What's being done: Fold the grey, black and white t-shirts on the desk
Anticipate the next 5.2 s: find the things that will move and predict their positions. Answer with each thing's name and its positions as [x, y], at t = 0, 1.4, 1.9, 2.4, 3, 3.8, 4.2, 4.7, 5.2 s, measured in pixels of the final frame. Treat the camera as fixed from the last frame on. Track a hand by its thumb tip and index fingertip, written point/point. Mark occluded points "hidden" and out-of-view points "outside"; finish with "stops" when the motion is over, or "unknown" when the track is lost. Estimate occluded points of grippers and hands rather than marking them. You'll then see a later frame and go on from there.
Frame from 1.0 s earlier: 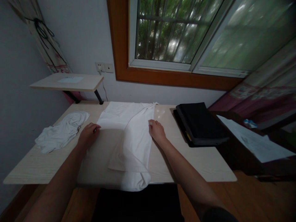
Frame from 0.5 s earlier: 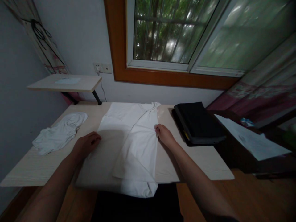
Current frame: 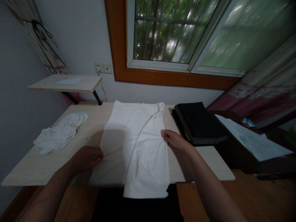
white t-shirt: [135, 144] [137, 144] [136, 145] [132, 145] [134, 145] [138, 150] stops
left hand: [100, 157]/[102, 161] [150, 135]/[154, 128] [137, 133]/[138, 124] [111, 127]/[113, 125] [116, 137]/[119, 134] [129, 132]/[128, 123] [128, 132]/[130, 125] [129, 118]/[128, 112] [130, 117]/[129, 110]
right hand: [165, 138]/[164, 138] [163, 108]/[163, 104] [143, 98]/[142, 93] [147, 117]/[145, 113] [156, 134]/[152, 131] [149, 123]/[146, 122] [140, 113]/[138, 109] [148, 114]/[146, 111] [149, 104]/[150, 103]

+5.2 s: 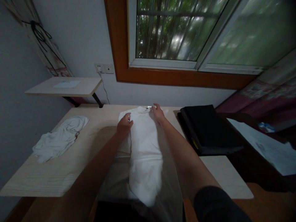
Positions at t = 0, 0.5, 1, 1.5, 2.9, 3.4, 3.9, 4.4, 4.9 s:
white t-shirt: [140, 157] [140, 157] [141, 156] [141, 156] [136, 159] [134, 155] stops
left hand: [131, 121]/[130, 114] [131, 122]/[132, 114] [131, 122]/[132, 114] [131, 121]/[132, 114] [127, 109]/[125, 103] [121, 114]/[120, 109] [119, 116]/[119, 111] [119, 116]/[119, 111] [131, 119]/[134, 114]
right hand: [152, 107]/[153, 105] [152, 109]/[150, 107] [153, 107]/[153, 106] [153, 103]/[153, 101] [131, 148]/[125, 150] [113, 156]/[112, 154] [116, 152]/[110, 152] [143, 132]/[141, 125] [138, 127]/[138, 120]

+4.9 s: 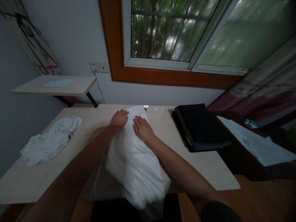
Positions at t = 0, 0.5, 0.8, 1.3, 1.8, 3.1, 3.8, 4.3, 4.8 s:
white t-shirt: [130, 155] [130, 155] [130, 155] [131, 155] [132, 154] [133, 153] [135, 152] stops
left hand: [127, 118]/[130, 114] [126, 119]/[127, 112] [122, 117]/[123, 111] [113, 124]/[116, 119] [111, 137]/[114, 132] [118, 120]/[122, 116] [120, 127]/[122, 121] [118, 131]/[121, 126] [119, 120]/[122, 116]
right hand: [134, 126]/[133, 120] [138, 117]/[139, 111] [144, 118]/[145, 113] [148, 128]/[147, 121] [150, 140]/[147, 133] [151, 121]/[149, 117] [153, 128]/[151, 123] [156, 134]/[153, 128] [153, 123]/[152, 118]

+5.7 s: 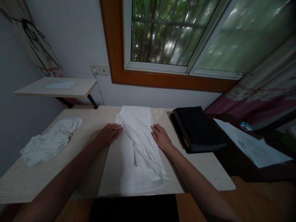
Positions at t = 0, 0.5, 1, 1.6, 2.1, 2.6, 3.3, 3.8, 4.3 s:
white t-shirt: [135, 148] [134, 143] stops
left hand: [118, 134]/[123, 129] [118, 128]/[123, 124] [130, 149]/[137, 146] [126, 153]/[130, 154] [124, 156]/[126, 153] [134, 158]/[132, 154] [132, 155]/[129, 142] [106, 170]/[111, 157] [108, 168]/[111, 163]
right hand: [153, 133]/[151, 127] [153, 129]/[151, 124] [153, 130]/[151, 125] [149, 137]/[145, 133] [149, 137]/[145, 134] [149, 137]/[145, 134] [149, 137]/[145, 134] [149, 138]/[145, 134] [149, 162]/[150, 164]

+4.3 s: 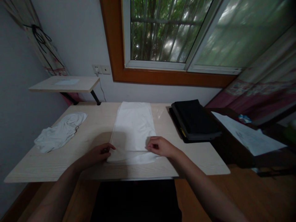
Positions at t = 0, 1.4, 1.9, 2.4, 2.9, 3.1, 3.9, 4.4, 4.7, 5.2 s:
white t-shirt: [134, 133] [134, 133] [134, 133] [135, 133] [135, 137] [136, 140] stops
left hand: [111, 154]/[114, 151] [112, 146]/[113, 146] [116, 143]/[115, 134] [113, 144]/[110, 143] [109, 153]/[108, 154] [109, 156]/[107, 158] [118, 128]/[116, 129] [115, 129]/[114, 128] [118, 134]/[115, 128] [117, 136]/[114, 129]
right hand: [148, 148]/[149, 150] [157, 143]/[159, 146] [154, 166]/[155, 153] [154, 141]/[155, 137] [157, 149]/[157, 151] [158, 154]/[160, 154] [153, 136]/[151, 135] [154, 137]/[151, 137] stops

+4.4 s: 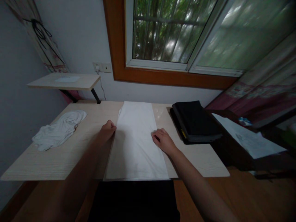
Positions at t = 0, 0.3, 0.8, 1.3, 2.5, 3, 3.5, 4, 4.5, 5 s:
left hand: [115, 128]/[114, 127] [118, 133]/[114, 127] [117, 135]/[114, 128] [113, 147]/[118, 140] [122, 133]/[123, 125] [117, 130]/[119, 125] [115, 132]/[117, 134] [115, 136]/[113, 141] [115, 141]/[113, 144] [117, 131]/[116, 126]
right hand: [154, 137]/[151, 138] [154, 137]/[151, 137] [153, 139]/[151, 137] [154, 139]/[156, 141] [132, 171]/[124, 157] [150, 134]/[146, 128] [155, 131]/[151, 127] [155, 137]/[149, 133] [155, 143]/[147, 138] [154, 130]/[152, 124]

